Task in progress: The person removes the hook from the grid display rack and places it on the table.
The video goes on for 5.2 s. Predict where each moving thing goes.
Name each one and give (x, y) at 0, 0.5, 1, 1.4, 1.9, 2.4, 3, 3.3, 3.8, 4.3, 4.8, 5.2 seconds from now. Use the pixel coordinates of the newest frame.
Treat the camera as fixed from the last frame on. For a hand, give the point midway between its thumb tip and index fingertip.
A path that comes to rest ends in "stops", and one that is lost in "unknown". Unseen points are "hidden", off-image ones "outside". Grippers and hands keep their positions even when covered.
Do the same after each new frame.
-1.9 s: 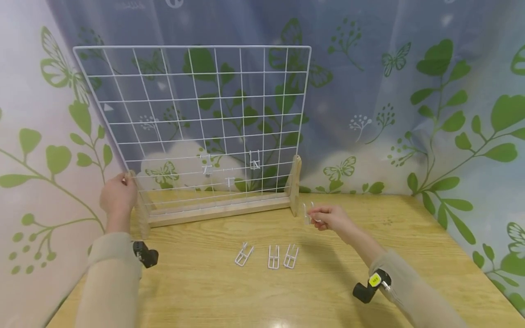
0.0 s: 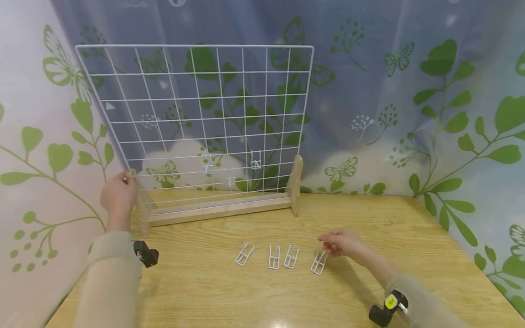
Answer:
white wire hook: (256, 160) (256, 160) (256, 160) (256, 160) (256, 160) (256, 160) (257, 161) (256, 160) (256, 161) (255, 157) (266, 157) (278, 164)
right hand: (317, 235) (311, 214) (301, 189) (290, 173) (275, 161) (265, 158) (257, 160) (256, 160) (255, 161) (255, 158) (265, 157) (278, 165)

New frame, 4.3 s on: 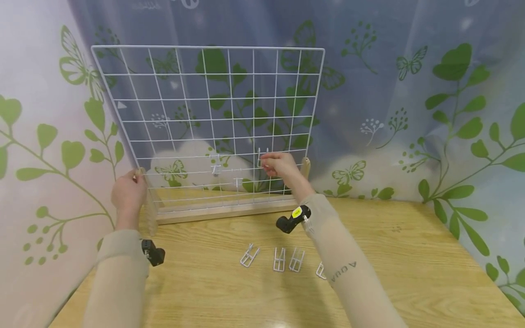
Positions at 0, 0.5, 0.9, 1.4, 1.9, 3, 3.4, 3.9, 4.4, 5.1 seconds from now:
white wire hook: (262, 159) (273, 158) (285, 166) (298, 185) (321, 204) (343, 244) (347, 255) (347, 266) stops
right hand: (262, 160) (272, 158) (285, 167) (300, 185) (320, 203) (342, 241) (344, 251) (344, 252) (345, 238) (317, 201)

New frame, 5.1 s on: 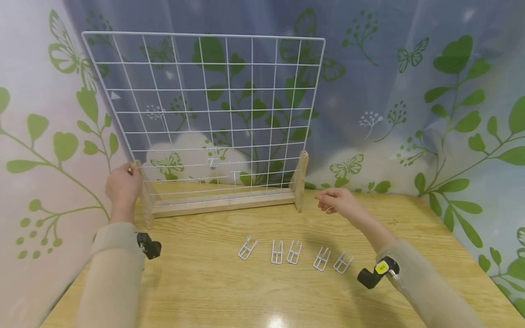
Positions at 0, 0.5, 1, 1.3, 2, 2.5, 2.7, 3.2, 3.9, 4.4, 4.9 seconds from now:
white wire hook: (213, 159) (213, 159) (213, 159) (213, 159) (213, 159) (213, 160) (213, 160) (211, 160) (209, 154) (213, 153) (228, 174)
right hand: (314, 195) (291, 180) (272, 173) (259, 165) (228, 153) (216, 153) (212, 155) (209, 160) (208, 156) (213, 156) (228, 175)

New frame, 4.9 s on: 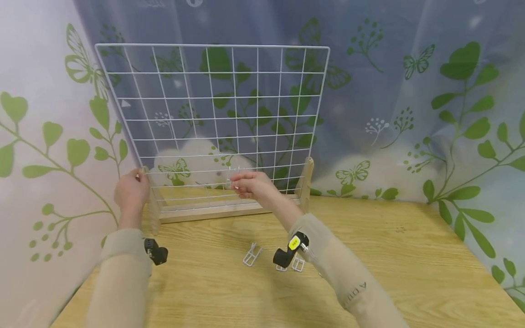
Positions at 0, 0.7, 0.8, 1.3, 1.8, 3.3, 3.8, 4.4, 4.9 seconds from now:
white wire hook: (234, 179) (222, 210) (221, 213) (217, 235) (216, 250) (220, 266) stops
right hand: (234, 181) (226, 213) (224, 215) (219, 236) (219, 249) (231, 226) (247, 197) (243, 177) (239, 178)

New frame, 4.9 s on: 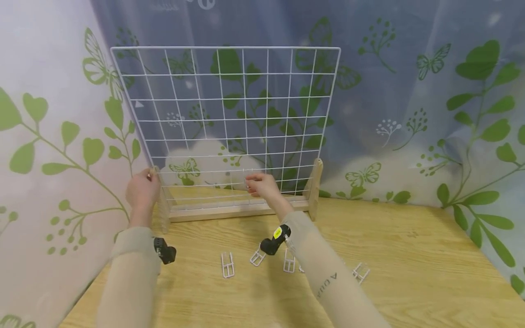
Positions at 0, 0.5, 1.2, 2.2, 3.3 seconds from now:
white wire hook: (248, 180) (249, 179) (268, 195) (275, 234) (270, 239)
right hand: (247, 179) (249, 177) (269, 196) (276, 228) (279, 224)

